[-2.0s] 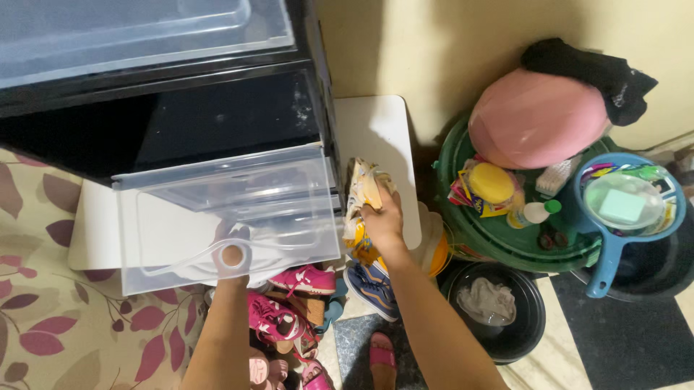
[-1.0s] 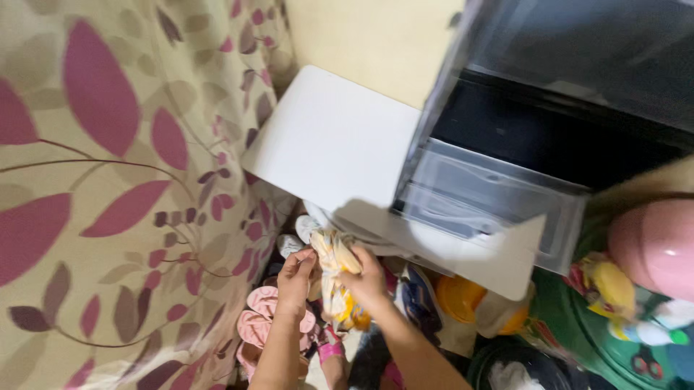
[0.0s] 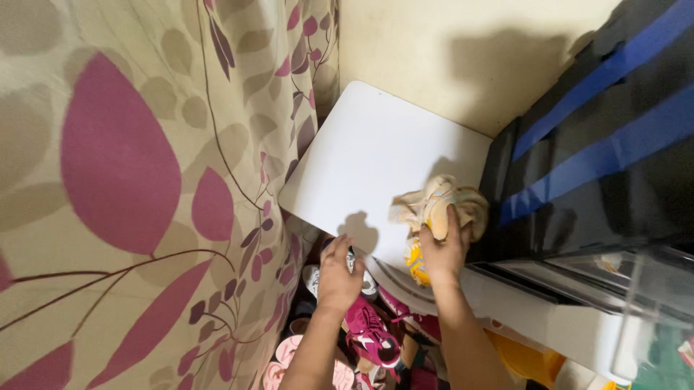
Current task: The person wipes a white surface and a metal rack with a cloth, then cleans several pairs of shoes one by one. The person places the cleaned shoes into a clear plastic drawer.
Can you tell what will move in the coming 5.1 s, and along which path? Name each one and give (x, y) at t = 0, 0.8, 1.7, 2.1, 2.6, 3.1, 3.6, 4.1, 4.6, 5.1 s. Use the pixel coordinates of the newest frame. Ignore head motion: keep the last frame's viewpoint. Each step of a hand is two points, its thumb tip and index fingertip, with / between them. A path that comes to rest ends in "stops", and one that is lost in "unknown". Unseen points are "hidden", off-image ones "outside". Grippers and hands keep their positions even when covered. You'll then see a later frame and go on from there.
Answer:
yellow patterned cloth: (442, 217) (469, 141) (399, 101) (346, 195) (431, 165) (395, 158) (437, 152) (405, 139) (417, 205) (435, 270)
leaf-patterned curtain: (152, 190) (152, 190) (152, 190) (152, 190) (190, 186) stops
left hand: (359, 261)/(350, 238) (376, 217)/(377, 216) (381, 217)/(383, 194) (352, 219)/(341, 207) (299, 201)/(268, 186) (303, 210)/(292, 204) (373, 224)/(356, 202) (388, 254)/(366, 228) (364, 290)/(350, 279) (390, 290)/(374, 275)
right hand: (422, 230)/(448, 207) (430, 142)/(456, 125) (389, 122)/(386, 99) (345, 223)/(342, 213) (413, 189)/(422, 166) (388, 183)/(387, 161) (445, 174)/(454, 155) (386, 169)/(391, 145) (419, 228)/(418, 207) (442, 309)/(431, 291)

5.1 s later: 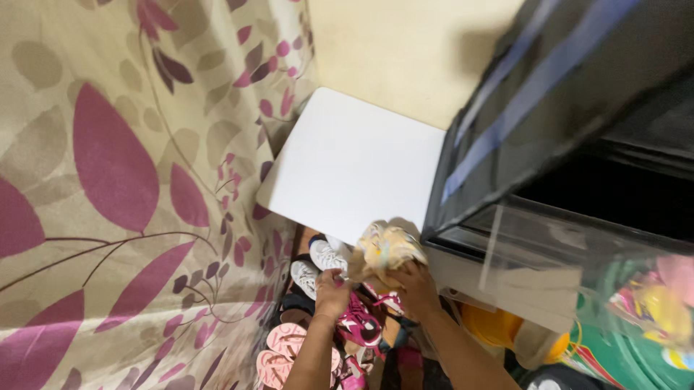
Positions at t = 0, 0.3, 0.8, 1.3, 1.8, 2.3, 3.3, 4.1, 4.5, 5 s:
yellow patterned cloth: (385, 253) (423, 288) (505, 379) (609, 279) (598, 274) (588, 269) (588, 269) (588, 269) (595, 266) (549, 144)
black shoe box stack with clear doors: (575, 168) (575, 168) outside outside (595, 143) (533, 141) (373, 92) (391, 104) (357, 114) (357, 114)
left hand: (351, 280)/(338, 269) (405, 289)/(383, 270) (479, 263)/(468, 238) (447, 253)/(436, 235) (427, 250)/(426, 245) (408, 245)/(406, 237) (334, 221)/(329, 211) (329, 227)/(325, 215) (343, 233)/(335, 221) (380, 231)/(383, 229)
right hand: (400, 289)/(388, 274) (427, 304)/(417, 290) (507, 365)/(491, 340) (592, 273)/(589, 258) (514, 258)/(505, 253) (481, 252)/(469, 251) (450, 197)/(438, 190) (445, 204)/(439, 194) (523, 263)/(553, 250) (519, 189)/(545, 161)

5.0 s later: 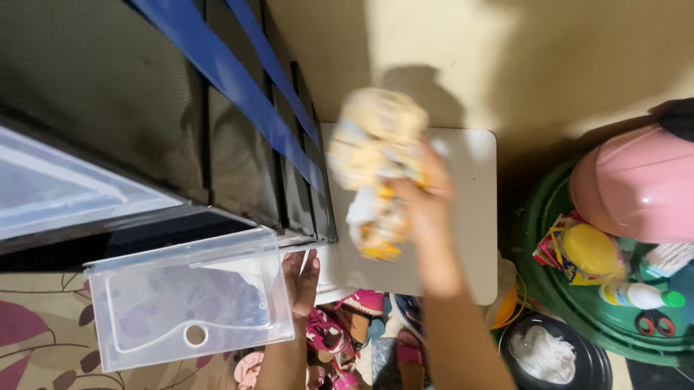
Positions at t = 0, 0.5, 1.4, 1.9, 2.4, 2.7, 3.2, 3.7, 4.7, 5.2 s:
yellow patterned cloth: (377, 163) (347, 187) (340, 172) (385, 236) (375, 319) outside stops
black shoe box stack with clear doors: (184, 179) (184, 179) (184, 179) (184, 179) (184, 179) (196, 137) (173, 154) (182, 165) (207, 146) (203, 159)
left hand: (290, 256)/(294, 252) (287, 262)/(288, 249) (289, 267)/(297, 250) (301, 259)/(306, 246) (276, 285)/(271, 273) (217, 306)/(212, 302) (39, 309)/outside outside (145, 296)/(123, 281) (106, 283)/(85, 264)
right hand: (397, 186)/(416, 148) (353, 177)/(348, 154) (361, 176)/(361, 162) (402, 218)/(399, 196) (391, 272)/(377, 238) (315, 296)/(310, 280) (230, 285)/(215, 227) (245, 235)/(262, 225) (296, 248)/(312, 226) (298, 254)/(293, 237)

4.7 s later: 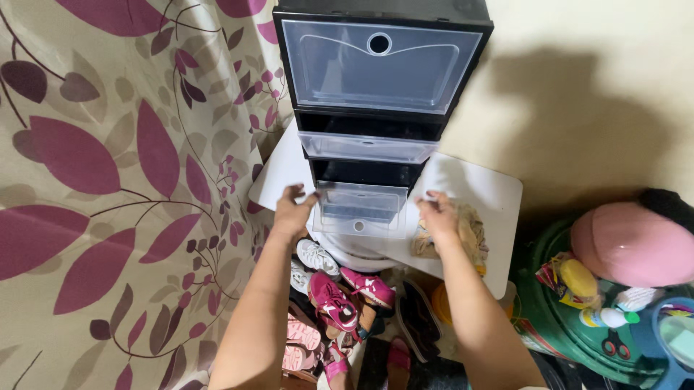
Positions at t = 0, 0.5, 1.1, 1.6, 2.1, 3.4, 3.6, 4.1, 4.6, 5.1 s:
black shoe box stack with clear doors: (371, 125) (378, 127) (385, 125) (387, 126) (396, 123) (390, 138) (394, 138) (397, 142) (384, 136) (377, 128)
left hand: (319, 192)/(301, 183) (317, 169)/(307, 156) (331, 165)/(318, 157) (334, 166)/(320, 158) (343, 156)/(326, 132) (337, 200)/(332, 195) (340, 209)/(329, 196) (341, 255)/(341, 253) (350, 216)/(326, 203) (326, 193)/(319, 186)
right hand: (416, 197)/(425, 191) (437, 185)/(435, 176) (435, 159)/(446, 149) (440, 155)/(444, 158) (447, 158)/(454, 151) (425, 210)/(432, 204) (425, 231)/(433, 220) (421, 256)/(415, 261) (433, 215)/(426, 217) (413, 185)/(406, 183)

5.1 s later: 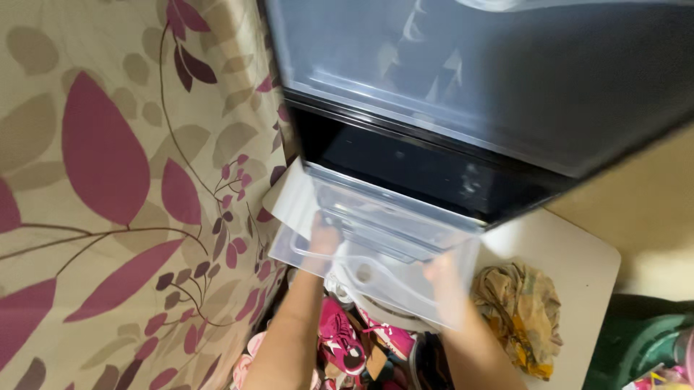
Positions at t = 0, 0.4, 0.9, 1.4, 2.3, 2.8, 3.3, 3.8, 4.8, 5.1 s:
yellow patterned cloth: (518, 314) (518, 314) (518, 314) (518, 314) (516, 331) (400, 288) (298, 231) (528, 307) (433, 243) (422, 232)
black shoe box stack with clear doors: (412, 152) (324, 119) (313, 111) (321, 97) (315, 122) stops
left hand: (336, 219)/(330, 208) (291, 184)/(293, 177) (277, 171)/(286, 166) (281, 179)/(300, 169) (322, 262)/(314, 250) (332, 285)/(329, 273) (260, 323)/(268, 317) (386, 296)/(378, 278) (419, 310)/(408, 280) (407, 303)/(400, 285)
right hand: (445, 228)/(435, 222) (407, 203)/(385, 196) (381, 192)/(367, 189) (376, 187)/(371, 190) (457, 293)/(481, 279) (404, 301)/(413, 281) (303, 244)/(290, 232) (509, 307)/(531, 287) (440, 263)/(439, 236) (422, 253)/(422, 231)

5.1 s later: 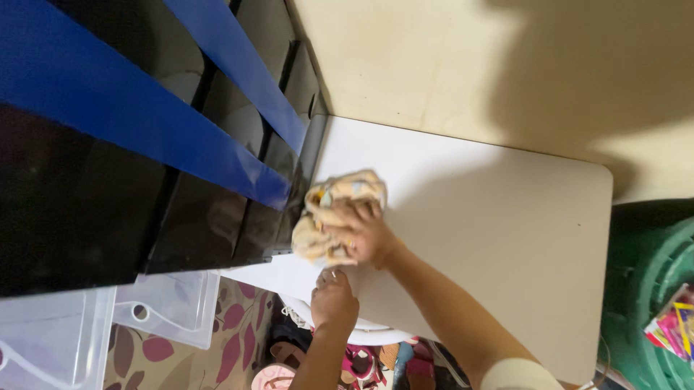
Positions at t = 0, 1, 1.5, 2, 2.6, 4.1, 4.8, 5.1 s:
yellow patterned cloth: (338, 217) (459, 168) (599, 310) (408, 304) (489, 306) (410, 168) (465, 314) outside
left hand: (351, 301)/(339, 282) (354, 295)/(346, 260) (368, 293)/(353, 259) (369, 333)/(355, 307) (387, 316)/(368, 291) (362, 333)/(341, 288) (378, 323)/(357, 283) (442, 348)/(427, 304)
right hand: (341, 245)/(325, 224) (445, 180)/(440, 160) (589, 323)/(597, 295) (396, 309)/(391, 290) (463, 333)/(483, 296) (411, 184)/(404, 166) (460, 326)/(458, 296) outside/(557, 359)

